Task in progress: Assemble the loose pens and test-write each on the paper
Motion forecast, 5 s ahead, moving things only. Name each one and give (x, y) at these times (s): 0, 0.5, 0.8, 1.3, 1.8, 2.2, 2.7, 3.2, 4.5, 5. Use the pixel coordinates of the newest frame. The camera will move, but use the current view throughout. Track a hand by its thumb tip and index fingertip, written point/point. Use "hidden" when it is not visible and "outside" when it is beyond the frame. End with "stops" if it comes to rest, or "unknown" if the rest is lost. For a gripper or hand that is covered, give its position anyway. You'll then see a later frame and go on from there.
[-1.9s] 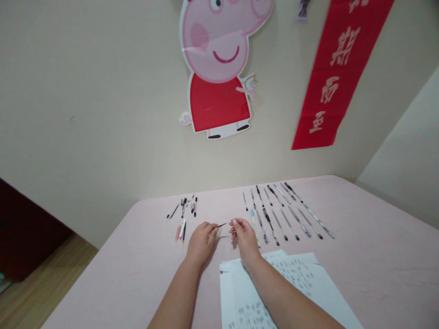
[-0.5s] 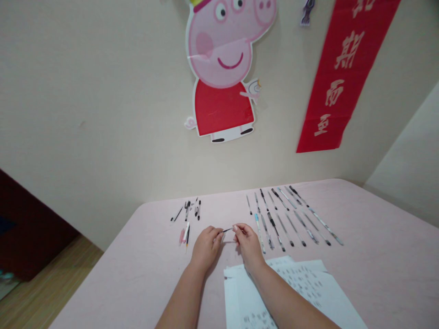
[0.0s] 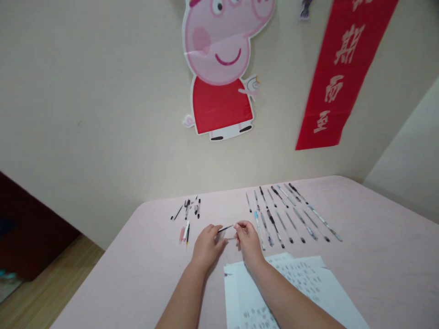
clear pen barrel: (237, 225) (234, 226) (225, 232) (237, 223) (239, 221) (229, 227) (228, 229) (228, 229) (231, 226) (231, 226)
left hand: (225, 239)/(224, 228) (219, 233)/(220, 226) (221, 232)/(222, 225) (217, 230)/(220, 227) (220, 232)/(223, 230) (221, 235)/(226, 230) stops
right hand: (236, 224)/(235, 225) (235, 230)/(230, 224) (228, 240)/(216, 229) (239, 222)/(235, 220) (243, 219)/(238, 220) (232, 224)/(229, 225) (229, 227)/(226, 228) (228, 228)/(227, 231) (235, 223)/(232, 220) (234, 223)/(231, 224)

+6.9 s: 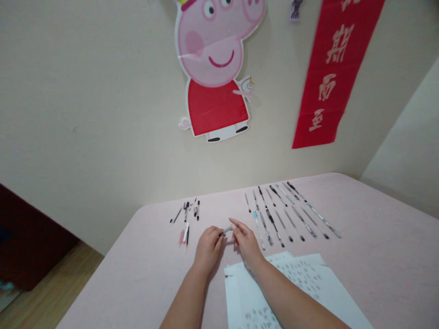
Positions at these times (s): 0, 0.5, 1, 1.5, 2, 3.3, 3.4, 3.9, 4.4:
clear gray pen with black refill: (227, 230) (227, 230) (227, 231) (226, 233) (226, 231) (233, 227) (241, 231) (266, 252) (269, 261)
left hand: (223, 236)/(227, 234) (223, 236)/(227, 235) (223, 237)/(228, 235) (220, 236)/(225, 234) (222, 237)/(227, 234) (230, 268)/(236, 266) (234, 274)/(242, 271) (242, 283)/(249, 280) (242, 281)/(248, 277)
right hand: (232, 225)/(228, 222) (231, 226)/(227, 223) (231, 226)/(228, 228) (230, 226)/(226, 227) (230, 226)/(227, 225) (239, 226)/(237, 217) (240, 225)/(238, 220) (251, 259)/(251, 262) (257, 274)/(255, 274)

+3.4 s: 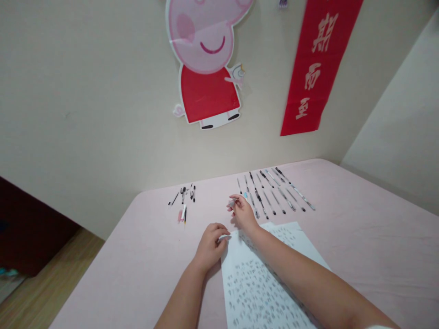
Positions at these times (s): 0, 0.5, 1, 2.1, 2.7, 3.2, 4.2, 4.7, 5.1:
clear gray pen with black refill: (232, 207) (252, 221) (254, 228) stops
left hand: (226, 239)/(231, 236) (232, 245)/(237, 242) stops
right hand: (231, 202)/(229, 198) (239, 226)/(240, 230) (244, 238)/(243, 239) stops

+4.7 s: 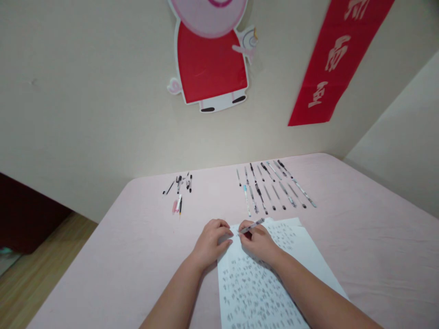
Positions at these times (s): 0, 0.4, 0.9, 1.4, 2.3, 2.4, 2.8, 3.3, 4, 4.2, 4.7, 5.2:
clear gray pen with black refill: (252, 226) (252, 227) (251, 227) (260, 223) (251, 239) (252, 239) (249, 231) (233, 187) (232, 176) stops
left hand: (230, 242)/(234, 237) (230, 241)/(234, 237) (230, 242)/(234, 237) (230, 242)/(234, 237) (254, 264)/(253, 240) (258, 266)/(257, 242) (254, 254)/(252, 237) (237, 200)/(236, 194) (237, 186)/(237, 183) (235, 186)/(234, 178) (223, 195)/(225, 189) (189, 205)/(190, 199)
right hand: (244, 235)/(239, 236) (244, 236)/(240, 236) (244, 236)/(240, 237) (245, 228)/(243, 229) (247, 230)/(235, 214) (246, 230)/(234, 214) (247, 223)/(243, 206) (247, 225)/(244, 205) (246, 227)/(243, 206) (246, 228)/(242, 206) (244, 226)/(239, 215) (244, 227)/(238, 222)

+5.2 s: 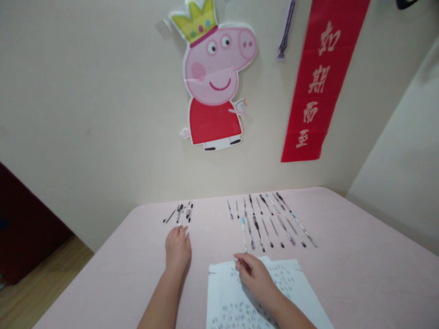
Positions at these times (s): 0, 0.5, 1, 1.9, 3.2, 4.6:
white pen grip section: (181, 231) (184, 230) (205, 236) (214, 241) (218, 239) (230, 247)
black ink refill with yellow end: (182, 233) (186, 232) (207, 237) (215, 242) hidden (254, 237)
left hand: (187, 235)/(188, 229) (182, 239)/(186, 234) (202, 243)/(206, 244) (209, 245)/(210, 244) (212, 247)/(215, 245) (227, 252)/(231, 251)
right hand: (238, 264)/(233, 258) (238, 265)/(232, 260) (238, 265)/(232, 259) (238, 265)/(232, 260) (238, 264)/(232, 257) (259, 250)/(257, 232)

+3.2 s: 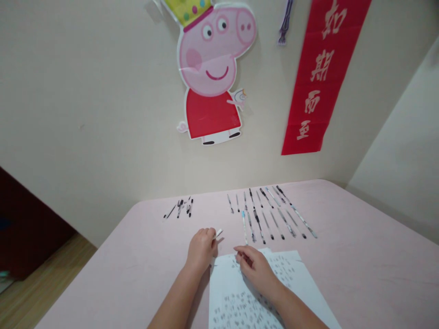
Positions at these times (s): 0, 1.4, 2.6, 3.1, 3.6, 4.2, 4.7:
pink translucent pen barrel: hidden (203, 242) (202, 243) (210, 240) (217, 237) (245, 233) (251, 227)
white pen grip section: (218, 233) (230, 241) (225, 233) (204, 230) (212, 231) (224, 233) (224, 234)
black ink refill with yellow end: hidden (254, 230) (234, 227) (212, 224) (219, 222) (232, 227) (233, 231)
left hand: (212, 240)/(215, 239) (228, 245)/(231, 244) (222, 238)/(224, 238) (205, 238)/(206, 233) (220, 235)/(217, 237) (227, 235)/(228, 236) (225, 236)/(226, 238)
right hand: (239, 256)/(232, 250) (260, 242)/(257, 225) (243, 253)/(236, 238) (243, 254)/(236, 239) (241, 256)/(232, 241) (251, 241)/(248, 228) (261, 235)/(259, 222)

